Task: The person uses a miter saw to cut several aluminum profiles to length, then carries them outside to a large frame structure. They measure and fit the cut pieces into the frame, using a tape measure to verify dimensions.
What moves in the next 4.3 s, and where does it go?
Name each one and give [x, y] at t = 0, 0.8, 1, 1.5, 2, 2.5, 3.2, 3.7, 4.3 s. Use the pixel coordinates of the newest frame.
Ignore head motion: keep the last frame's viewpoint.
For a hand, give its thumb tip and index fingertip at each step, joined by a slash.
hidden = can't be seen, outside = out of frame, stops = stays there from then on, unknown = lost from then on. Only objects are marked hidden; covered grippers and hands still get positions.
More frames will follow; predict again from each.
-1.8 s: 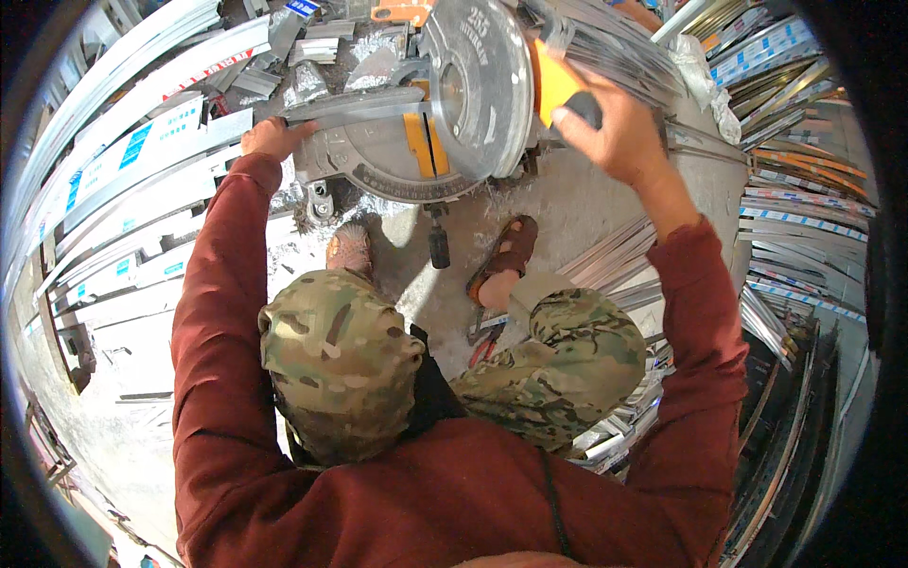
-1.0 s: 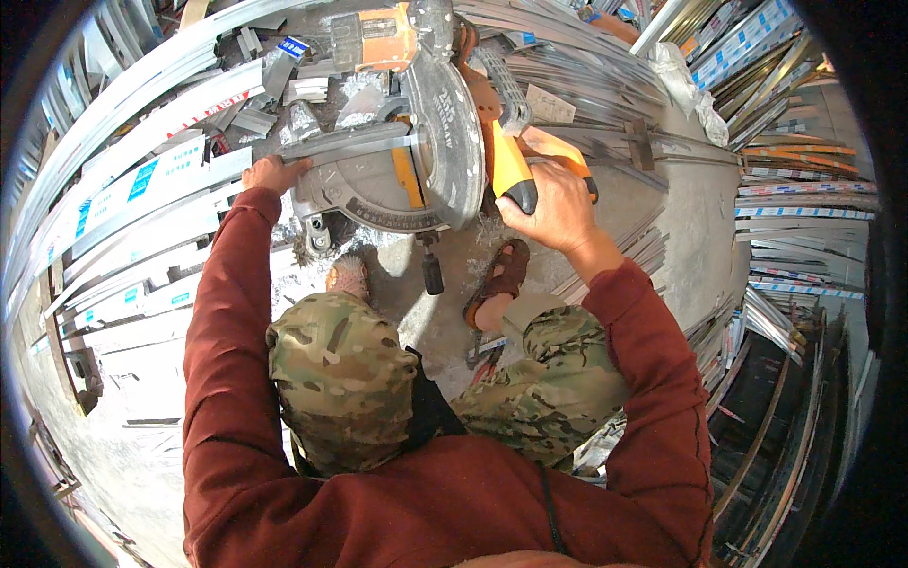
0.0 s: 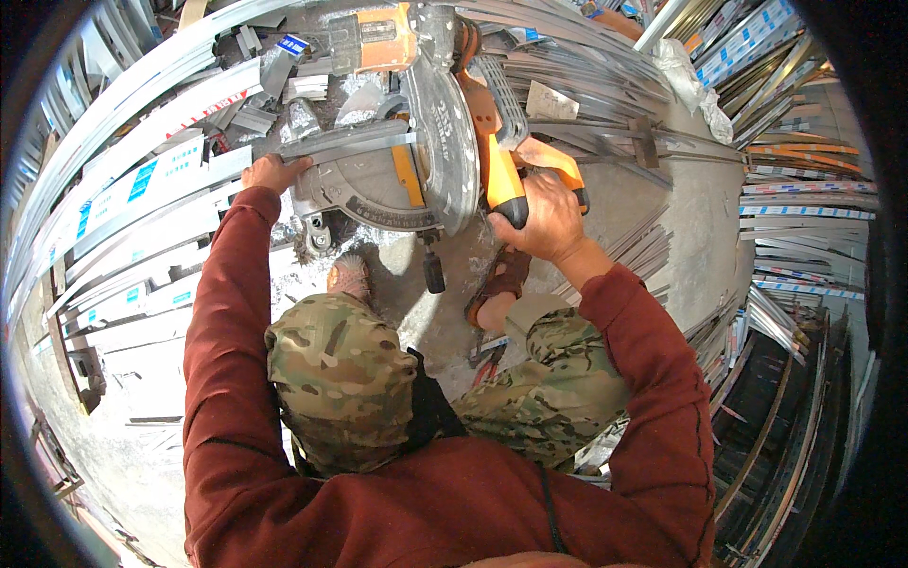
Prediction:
miter saw with orange handle: [454, 136] [445, 51] stops
thin aluminum strip: [624, 143] [562, 128] [543, 128] [577, 213] [126, 363] [208, 476] [221, 465] [237, 491] [266, 515]
left hand: [312, 164]/[280, 171] [300, 167]/[270, 175] [288, 171]/[264, 161] [308, 200]/[283, 150] [179, 375]/[193, 366] [276, 449]/[283, 448] [286, 424]/[289, 433] [297, 458]/[300, 462] [255, 393]/[254, 401]
right hand: [493, 218]/[524, 200] [553, 114]/[555, 110] [526, 136]/[527, 126] [585, 212]/[581, 203] outside outside [517, 313]/[520, 292] [492, 304]/[491, 288] [503, 308]/[505, 287]

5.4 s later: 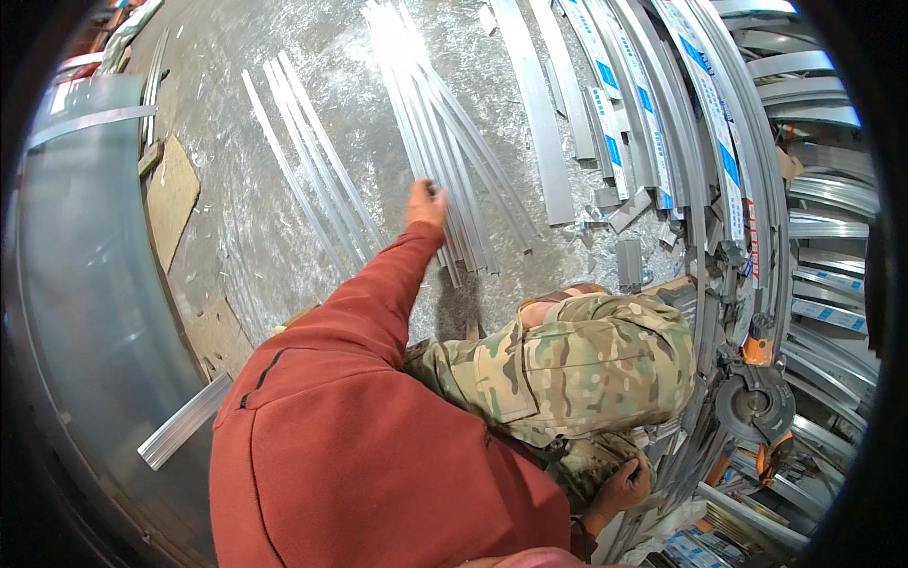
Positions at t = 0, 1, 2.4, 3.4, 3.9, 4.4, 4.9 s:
bundle of aluminum strips: [428, 135] [428, 135] [428, 135] [357, 153] [362, 151] [343, 147] [337, 165]
left hand: [448, 194]/[428, 183] [389, 195]/[368, 197] [411, 201]/[391, 203] [413, 198]/[388, 191] [426, 198]/[400, 194] [398, 205]/[371, 203] [344, 195]/[315, 200]
right hand: [637, 459]/[640, 456] [636, 460]/[638, 456] [634, 460]/[638, 456] [633, 459]/[636, 455] [632, 460]/[635, 457] [642, 457]/[643, 447] [704, 421]/[687, 406]

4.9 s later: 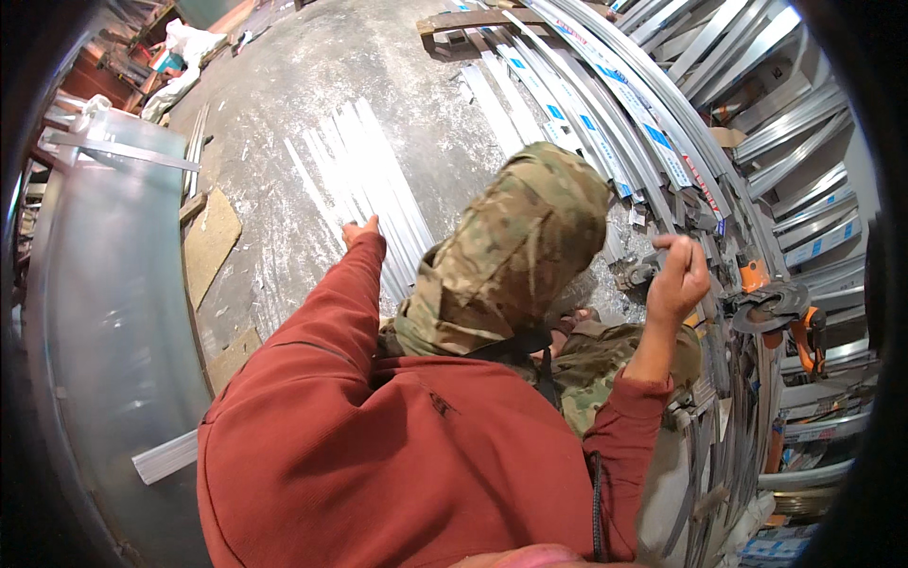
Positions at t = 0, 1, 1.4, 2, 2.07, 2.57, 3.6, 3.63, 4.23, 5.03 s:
bundle of aluminum strips: [372, 192] [372, 192] [385, 193] [392, 197] [394, 197] [390, 150] [369, 54] [370, 56] [333, 8] outside
left hand: [375, 217]/[352, 224] [380, 213]/[366, 219] [388, 258]/[362, 268] [399, 239]/[415, 260] [404, 236]/[409, 256] [369, 135]/[370, 134] [376, 77]/[389, 91] [376, 80]/[390, 96] [354, 22]/[362, 36] outside
right hand: [682, 239]/[663, 243] [439, 226]/[448, 217] [428, 241]/[452, 225] [403, 231]/[409, 257] [403, 225]/[407, 251] [364, 129]/[373, 155] outside/[338, 7] outside/[338, 10] outside outside

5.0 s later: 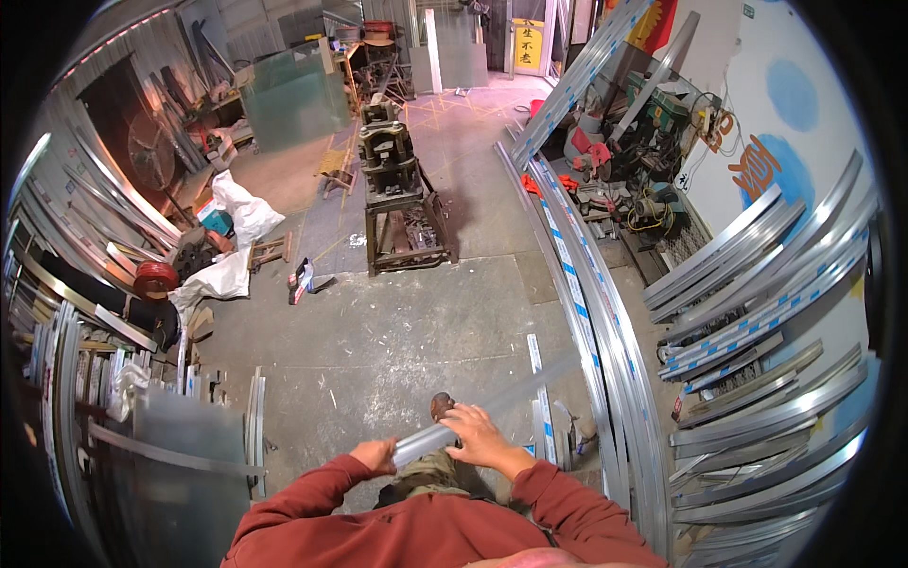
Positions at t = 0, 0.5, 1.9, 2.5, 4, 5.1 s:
bundle of aluminum strips: [475, 415] [455, 294] [465, 104] [430, 86] [416, 61] [505, 51]
blue tape measure: hidden hidden hidden hidden [358, 58] [475, 59]
left hand: [395, 467]/[398, 444] [452, 297]/[466, 293] [435, 133]/[433, 142] [405, 125]/[411, 129] [359, 59]/[357, 56] [478, 57]/[477, 59]
right hand: [448, 451]/[445, 423] [514, 338]/[519, 340] [494, 107]/[495, 113] [453, 87]/[457, 90] [414, 58]/[418, 64] [493, 48]/[495, 55]

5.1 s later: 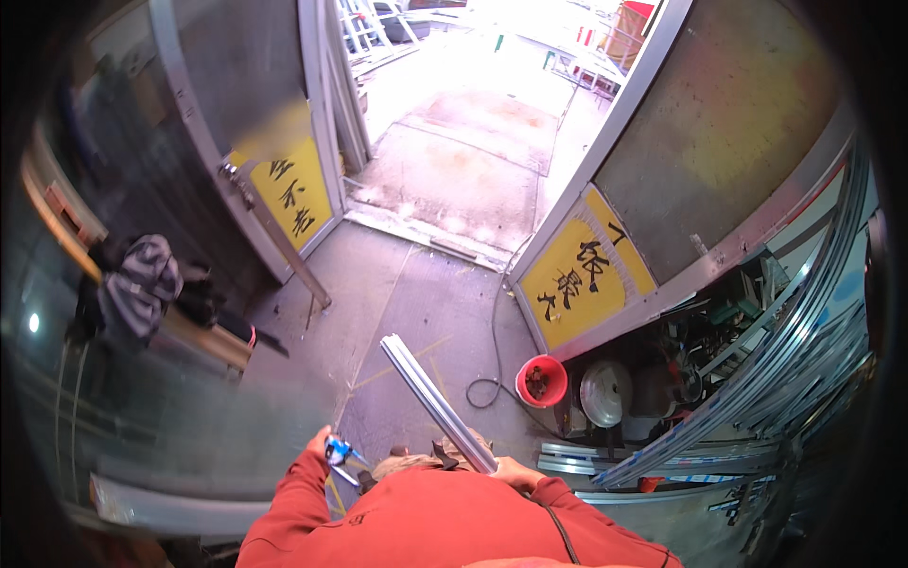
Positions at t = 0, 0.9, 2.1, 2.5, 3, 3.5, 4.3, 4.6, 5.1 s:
bundle of aluminum strips: [437, 405] [458, 102] [512, 70] [545, 57] [563, 55] [592, 57] [640, 79] [647, 81] [651, 81]
blue tape measure: [338, 450] [430, 200] [487, 93] [526, 79] [550, 72] [585, 63] [635, 83] [642, 88] [647, 90]
left hand: [324, 430]/[334, 440] [442, 178]/[440, 188] [491, 85]/[493, 93] [533, 73]/[534, 81] [554, 67]/[554, 74] [591, 60]/[591, 67] [640, 80]/[638, 86] [646, 85]/[645, 90] [649, 87]/[647, 90]
right hand: [475, 479]/[479, 471] [472, 190]/[473, 195] [541, 121]/[540, 130] [555, 112]/[557, 120] [580, 98]/[582, 103] [599, 89]/[602, 94] [644, 105]/[646, 109] [651, 107]/[651, 110] [657, 104]/[655, 105]

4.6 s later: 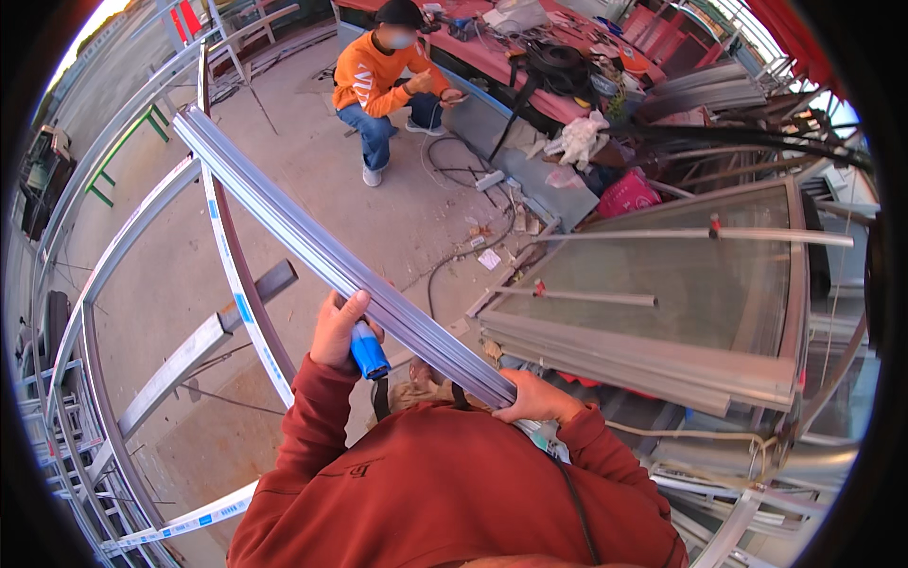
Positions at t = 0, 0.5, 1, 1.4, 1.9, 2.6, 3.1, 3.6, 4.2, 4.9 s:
bundle of aluminum strips: [340, 273] [334, 116] [447, 8] outside outside [486, 15] stops
blue tape measure: [369, 351] [365, 211] [348, 241] [353, 234] [377, 221] [419, 209] [417, 221] [402, 207] [285, 123] [157, 271]
thin aluminum strip: hidden hidden hidden hidden hidden hidden hidden hidden [276, 68] [181, 176]
left hand: [363, 294]/[372, 282] [356, 161]/[354, 159] [345, 208]/[349, 219] [354, 218]/[358, 226] [375, 213]/[373, 223] [405, 202]/[405, 211] [409, 214]/[407, 221] [385, 191]/[385, 200] [244, 126]/[239, 124] [128, 281]/[135, 277]
right hand: [496, 417]/[494, 389] [466, 247]/[454, 234] [473, 121]/[474, 120] [494, 69]/[496, 73] [503, 47]/[504, 53] [506, 69]/[507, 68] [511, 60]/[512, 60] [499, 18]/[500, 16] [258, 97]/[253, 98] [226, 100]/[222, 110]

